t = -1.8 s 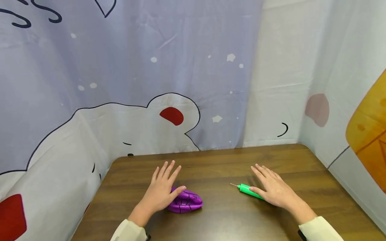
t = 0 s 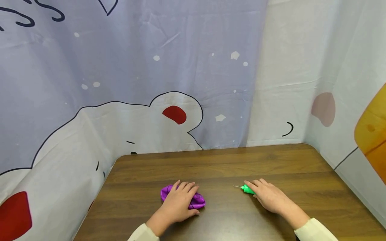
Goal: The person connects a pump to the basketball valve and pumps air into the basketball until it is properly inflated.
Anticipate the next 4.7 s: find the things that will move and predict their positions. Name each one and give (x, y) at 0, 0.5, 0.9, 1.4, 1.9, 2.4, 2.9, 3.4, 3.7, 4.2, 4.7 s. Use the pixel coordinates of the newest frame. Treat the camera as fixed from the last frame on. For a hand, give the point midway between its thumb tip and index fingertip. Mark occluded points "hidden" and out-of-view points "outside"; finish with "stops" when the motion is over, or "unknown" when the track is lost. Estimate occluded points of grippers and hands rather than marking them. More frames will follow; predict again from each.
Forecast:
small purple basketball: (183, 197) (182, 196) (183, 192) (185, 192) (186, 187) (186, 184) (185, 180) (183, 178) (182, 178) (177, 180) (175, 180)
green hand pump with black plunger: (257, 191) (259, 189) (257, 187) (251, 186) (243, 186) (236, 185) (231, 188) (229, 188) (228, 188) (226, 189) (223, 190)
left hand: (197, 197) (196, 198) (194, 190) (193, 192) (195, 194) (196, 194) (197, 190) stops
right hand: (246, 187) (247, 185) (245, 183) (240, 182) (232, 185) (225, 185) (221, 186) (218, 186) (217, 187) (218, 187) (215, 188)

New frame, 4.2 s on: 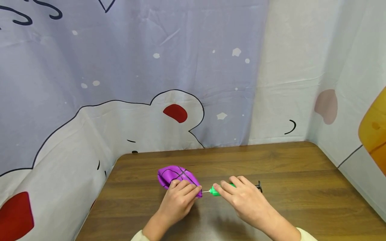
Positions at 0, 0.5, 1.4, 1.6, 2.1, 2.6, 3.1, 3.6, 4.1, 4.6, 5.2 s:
small purple basketball: (179, 179) (176, 180) (174, 182) (174, 183) (174, 184) (171, 188) (173, 193) (178, 191) stops
green hand pump with black plunger: (228, 189) (225, 190) (224, 191) (223, 192) (221, 194) (218, 193) (220, 193) (220, 193) (219, 192) (221, 190) (219, 186)
left hand: (197, 189) (198, 189) (198, 190) (199, 191) (198, 192) (194, 190) (194, 192) (196, 193) (208, 191) (215, 188) (216, 184)
right hand: (220, 187) (217, 188) (216, 189) (216, 189) (214, 191) (213, 191) (220, 191) (220, 192) (220, 191) (223, 189) (232, 181)

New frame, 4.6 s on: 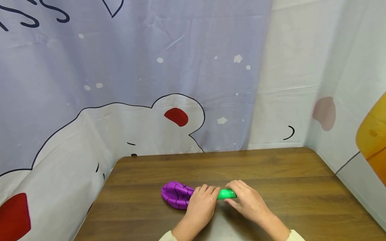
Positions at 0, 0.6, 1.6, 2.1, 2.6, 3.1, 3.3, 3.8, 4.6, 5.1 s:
left hand: (215, 192) (216, 188) (222, 186) (221, 186) (221, 186) (222, 188) stops
right hand: (223, 193) (232, 185) (237, 183) (258, 179) (258, 179) (237, 186) (241, 186) (265, 182) (238, 188) (263, 182)

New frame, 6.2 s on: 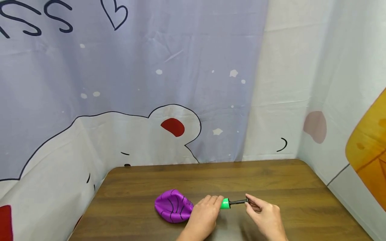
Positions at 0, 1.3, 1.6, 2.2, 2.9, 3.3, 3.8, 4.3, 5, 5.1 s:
right hand: (243, 197) (248, 192) (258, 189) (234, 198) (255, 194) (235, 198) (252, 194) (249, 195) (245, 195) (251, 194)

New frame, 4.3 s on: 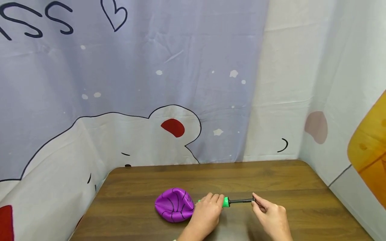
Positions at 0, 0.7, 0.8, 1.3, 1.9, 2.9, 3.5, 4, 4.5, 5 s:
right hand: (250, 196) (246, 196) (251, 195) (250, 194) (242, 198) (236, 200) (251, 197) (248, 199) (238, 199) (258, 195)

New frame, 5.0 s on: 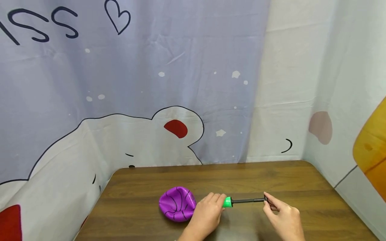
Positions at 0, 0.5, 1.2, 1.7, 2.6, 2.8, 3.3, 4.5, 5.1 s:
right hand: (261, 196) (244, 201) (259, 197) (249, 200) (262, 196) (259, 197) (240, 200) (238, 199) (263, 196)

